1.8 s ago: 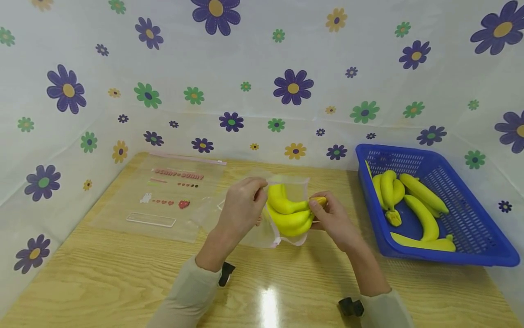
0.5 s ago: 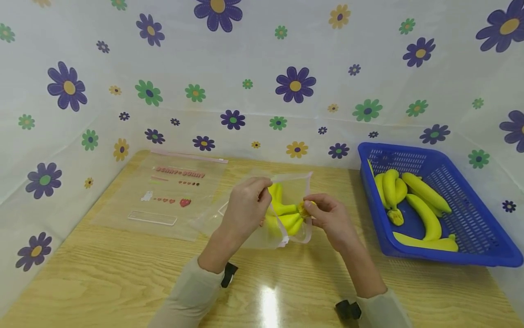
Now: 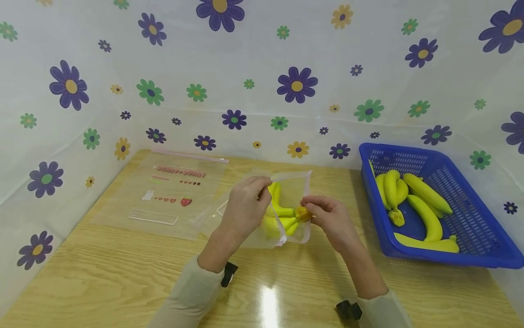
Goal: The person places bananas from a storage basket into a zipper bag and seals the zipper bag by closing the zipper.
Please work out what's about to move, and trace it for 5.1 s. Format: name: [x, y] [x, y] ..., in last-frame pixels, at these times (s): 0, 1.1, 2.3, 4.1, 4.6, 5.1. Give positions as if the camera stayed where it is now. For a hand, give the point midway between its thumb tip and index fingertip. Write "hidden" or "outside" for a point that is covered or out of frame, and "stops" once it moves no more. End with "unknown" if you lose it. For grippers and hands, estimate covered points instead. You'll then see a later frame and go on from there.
clear zipper bag with red print: [264, 210] [262, 207] [268, 198] [282, 190] stops
banana bunch with brownish stem: [276, 215] [270, 221] [247, 191] [270, 198] stops
left hand: [261, 184] [265, 185] [273, 181] [257, 171] stops
right hand: [294, 200] [292, 205] [294, 191] [333, 178] [383, 210] [374, 213]

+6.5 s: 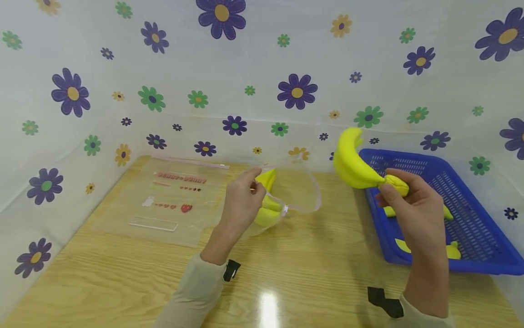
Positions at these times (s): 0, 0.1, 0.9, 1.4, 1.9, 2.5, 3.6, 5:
clear zipper bag with red print: [277, 196] [276, 196] [274, 196] [275, 197] [268, 202] [267, 203] [271, 205] [263, 191]
banana bunch with brownish stem: [267, 207] [267, 207] [266, 206] [267, 208] [266, 215] [268, 216] [270, 218] [259, 205]
banana bunch with yellow stem: [357, 168] [345, 171] [322, 198] [315, 204] [309, 214] [306, 219] [295, 221] [292, 180]
left hand: [254, 176] [253, 176] [253, 176] [255, 176] [261, 176] [264, 177] [268, 177] [252, 155]
right hand: [368, 178] [362, 181] [341, 195] [331, 194] [320, 192] [318, 189] [302, 206] [303, 173]

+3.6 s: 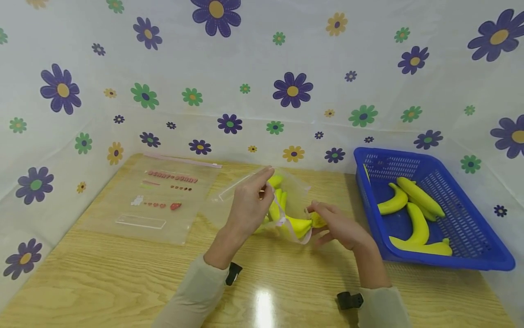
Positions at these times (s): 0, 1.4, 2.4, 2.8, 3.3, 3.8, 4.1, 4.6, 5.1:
clear zipper bag with red print: [266, 204] [258, 190] [269, 182] [268, 188] [267, 188] [266, 187] [266, 184] [263, 171] [255, 156]
banana bunch with brownish stem: [265, 217] [255, 204] [259, 205] [259, 206] [257, 207] [257, 206] [257, 205] [249, 197] [233, 178]
banana bunch with yellow stem: [291, 220] [287, 178] [287, 171] [291, 181] [283, 187] [289, 184] [289, 180] [274, 177] [258, 163]
left hand: [263, 176] [247, 154] [245, 146] [249, 149] [247, 147] [242, 145] [242, 145] [236, 118] [237, 121]
right hand: [298, 205] [298, 172] [294, 155] [297, 167] [294, 172] [297, 166] [296, 164] [301, 144] [293, 138]

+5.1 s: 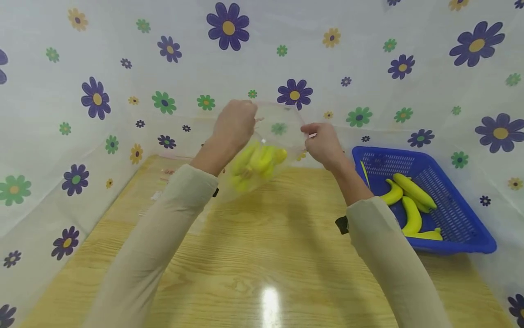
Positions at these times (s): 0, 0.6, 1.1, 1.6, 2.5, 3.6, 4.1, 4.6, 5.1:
clear zipper bag with red print: [262, 153] [260, 174] [272, 178] [274, 183] [277, 184] stops
banana bunch with brownish stem: [243, 173] [243, 193] [249, 198] [253, 202] [257, 202] [262, 202] stops
banana bunch with yellow stem: [264, 159] [263, 180] [266, 182] [268, 177] [270, 179] [271, 177] [274, 177] stops
single yellow banana: [393, 194] [393, 194] [393, 194] [393, 194] [393, 194] [393, 194] [389, 189] [386, 185] [375, 162]
left hand: [246, 123] [250, 136] [260, 147] [252, 162] [251, 161] [254, 162] stops
right hand: [295, 138] [293, 152] [302, 164] [302, 174] [310, 178] unknown

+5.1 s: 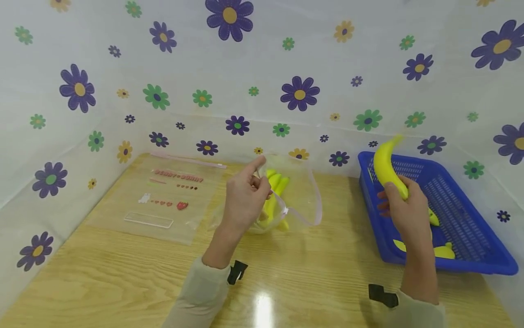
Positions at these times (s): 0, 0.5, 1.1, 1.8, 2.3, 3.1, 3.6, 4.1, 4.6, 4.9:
clear zipper bag with red print: [280, 193] [284, 190] [282, 189] [279, 188] [280, 188] [281, 188] [281, 188] [281, 190] [271, 207] [270, 210]
banana bunch with brownish stem: [264, 213] [267, 209] [267, 209] [265, 207] [264, 207] [265, 208] [266, 207] [266, 209] [247, 197] [246, 201]
banana bunch with yellow stem: [277, 187] [277, 185] [275, 182] [273, 180] [270, 178] [273, 178] [273, 178] [275, 180] [266, 182] [269, 189]
single yellow banana: [386, 170] [337, 189] [310, 190] [304, 187] [299, 190] [285, 199] [286, 199] [287, 202] [287, 223] [285, 226]
left hand: [258, 167] [257, 165] [256, 164] [255, 165] [255, 165] [256, 165] [255, 165] [262, 165] [285, 198] [289, 206]
right hand: [376, 176] [344, 198] [314, 197] [309, 189] [309, 189] [313, 183] [310, 186] [306, 190] [295, 193] [293, 193]

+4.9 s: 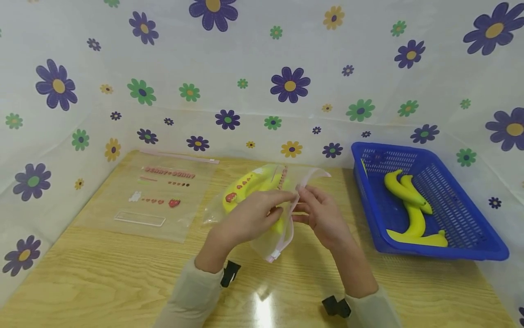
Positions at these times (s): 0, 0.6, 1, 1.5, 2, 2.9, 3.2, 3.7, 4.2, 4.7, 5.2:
clear zipper bag with red print: [262, 206] [265, 210] [270, 214] [276, 212] [276, 212] [284, 205] [283, 199] [278, 173] [278, 178] [283, 179] [286, 185]
banana bunch with brownish stem: [237, 198] [242, 210] [243, 216] [251, 220] [252, 221] [285, 232] [286, 223] [280, 187] [281, 191] [284, 193] [285, 197]
banana bunch with yellow stem: [260, 184] [262, 190] [263, 195] [268, 196] [269, 197] [276, 210] [276, 201] [270, 173] [273, 175] [276, 177] [278, 184]
single yellow banana: [277, 221] [274, 224] [282, 225] [296, 219] [294, 218] [286, 193] [285, 186] [280, 164] [280, 167] [283, 170] [291, 177]
left hand: [281, 201] [238, 191] [236, 194] [242, 206] [241, 207] [265, 230] [270, 224] [274, 213] [262, 204] [229, 160] [226, 164]
right hand: [285, 188] [282, 200] [291, 211] [302, 196] [301, 215] [308, 169] [307, 155] [299, 144] [310, 172] [320, 170] [334, 169]

